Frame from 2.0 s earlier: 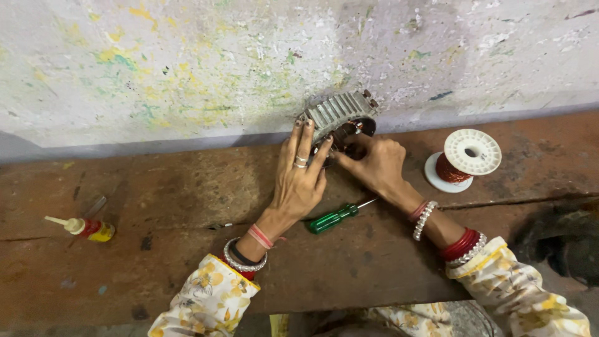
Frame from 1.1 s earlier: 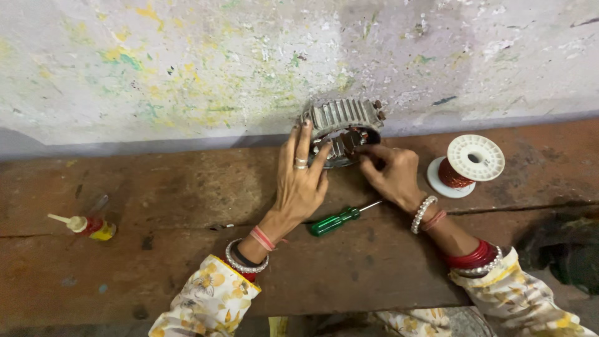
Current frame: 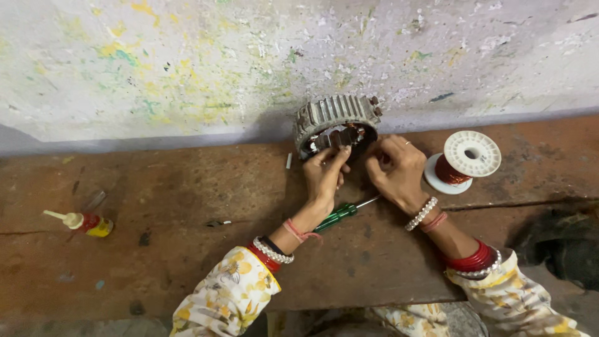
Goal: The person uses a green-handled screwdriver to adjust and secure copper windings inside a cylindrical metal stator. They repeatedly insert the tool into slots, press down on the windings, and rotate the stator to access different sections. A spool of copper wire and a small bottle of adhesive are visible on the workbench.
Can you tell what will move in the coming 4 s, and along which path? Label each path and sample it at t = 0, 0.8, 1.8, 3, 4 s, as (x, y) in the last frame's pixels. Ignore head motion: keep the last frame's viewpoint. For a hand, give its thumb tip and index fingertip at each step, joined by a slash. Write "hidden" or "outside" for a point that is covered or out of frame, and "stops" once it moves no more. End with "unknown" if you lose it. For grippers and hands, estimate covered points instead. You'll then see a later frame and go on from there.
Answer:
left hand: (346, 152)/(345, 153) (337, 155)/(344, 152) (342, 154)/(345, 156) (337, 162)/(346, 152) (345, 169)/(346, 153)
right hand: (373, 154)/(374, 153) (360, 167)/(356, 159) (365, 161)/(363, 153) (350, 164)/(355, 147) (355, 153)/(356, 145)

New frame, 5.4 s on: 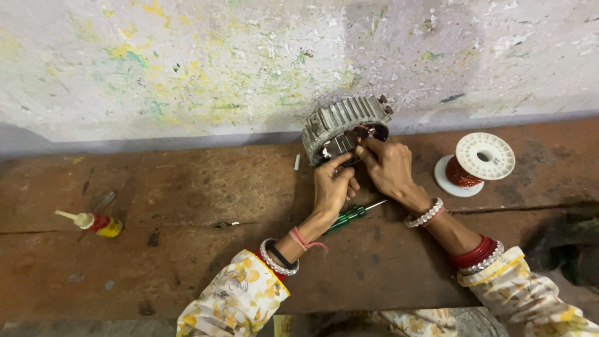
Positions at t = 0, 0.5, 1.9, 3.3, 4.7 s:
right hand: (359, 148)/(363, 149) (359, 161)/(360, 147) (356, 152)/(360, 146) (360, 152)/(360, 146) (361, 170)/(354, 156)

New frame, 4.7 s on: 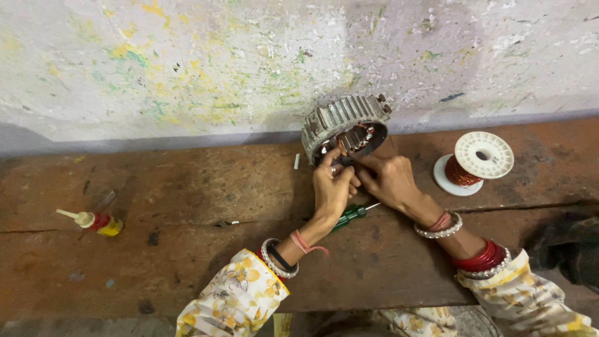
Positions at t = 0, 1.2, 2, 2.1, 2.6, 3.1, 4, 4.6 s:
small olive-yellow screwdriver: hidden (88, 252) (241, 215) (260, 210) (357, 186) (387, 162) (382, 183) (379, 184)
red and yellow glue bottle: (100, 222) (100, 222) (99, 222) (116, 215) (157, 197) stops
left hand: (351, 169)/(344, 150) (352, 170)/(345, 146) (126, 267)/(95, 262) (162, 271)/(140, 252) (343, 187)/(337, 180) (346, 180)/(350, 166) (340, 181)/(342, 172) (339, 183)/(341, 179)
right hand: (361, 168)/(354, 154) (364, 169)/(357, 154) (362, 166)/(359, 156) (368, 161)/(364, 148) (367, 180)/(365, 181) (393, 160)/(388, 156) (376, 176)/(373, 180) (373, 177)/(372, 179)

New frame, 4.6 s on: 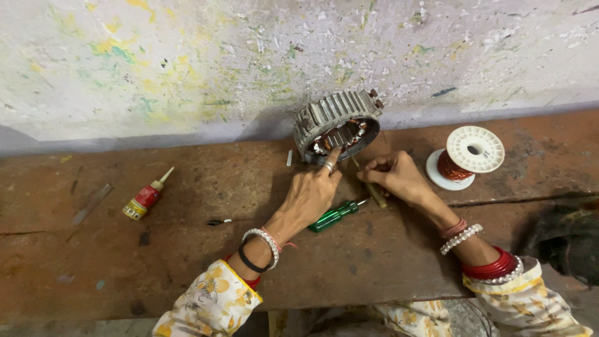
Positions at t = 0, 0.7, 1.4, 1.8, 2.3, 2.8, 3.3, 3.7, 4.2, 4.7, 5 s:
small olive-yellow screwdriver: (369, 183) (368, 181) (362, 174) (362, 171) (368, 155) (353, 170) (354, 167) (346, 181) (372, 171) stops
right hand: (364, 175)/(364, 177) (362, 174)/(363, 178) (355, 174)/(356, 163) (356, 172)/(355, 161) (365, 157)/(361, 156) (354, 171)/(352, 166) (359, 170)/(361, 160) (365, 177)/(375, 171) (346, 146)/(346, 134) (342, 139)/(345, 130) (345, 136)/(346, 129)

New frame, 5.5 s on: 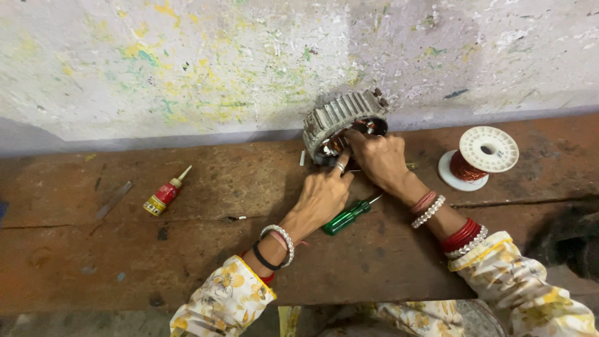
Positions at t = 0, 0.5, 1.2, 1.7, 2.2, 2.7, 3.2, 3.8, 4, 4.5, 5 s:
left hand: (341, 192)/(344, 180) (351, 179)/(345, 162) (319, 194)/(307, 192) (353, 196)/(343, 197) (354, 187)/(346, 157) (354, 154)/(352, 150) (351, 152)/(354, 149) (353, 158)/(353, 149) (350, 158)/(355, 152) (355, 162)/(352, 143) (355, 161)/(353, 143)
right hand: (354, 142)/(348, 130) (367, 169)/(366, 164) (363, 166)/(363, 160) (349, 154)/(354, 147) (357, 150)/(358, 142) (360, 160)/(356, 149) (363, 159)/(363, 150) (362, 160)/(360, 143) (358, 156)/(363, 147) (356, 143)/(364, 143) (354, 144)/(361, 134)

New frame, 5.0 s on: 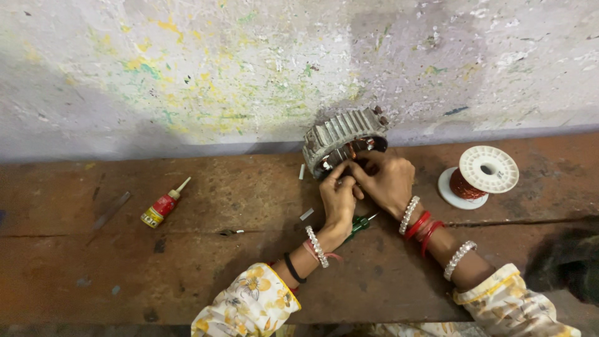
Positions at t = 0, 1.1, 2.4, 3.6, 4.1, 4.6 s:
left hand: (353, 179)/(351, 161) (342, 172)/(353, 163) (350, 179)/(350, 159) stops

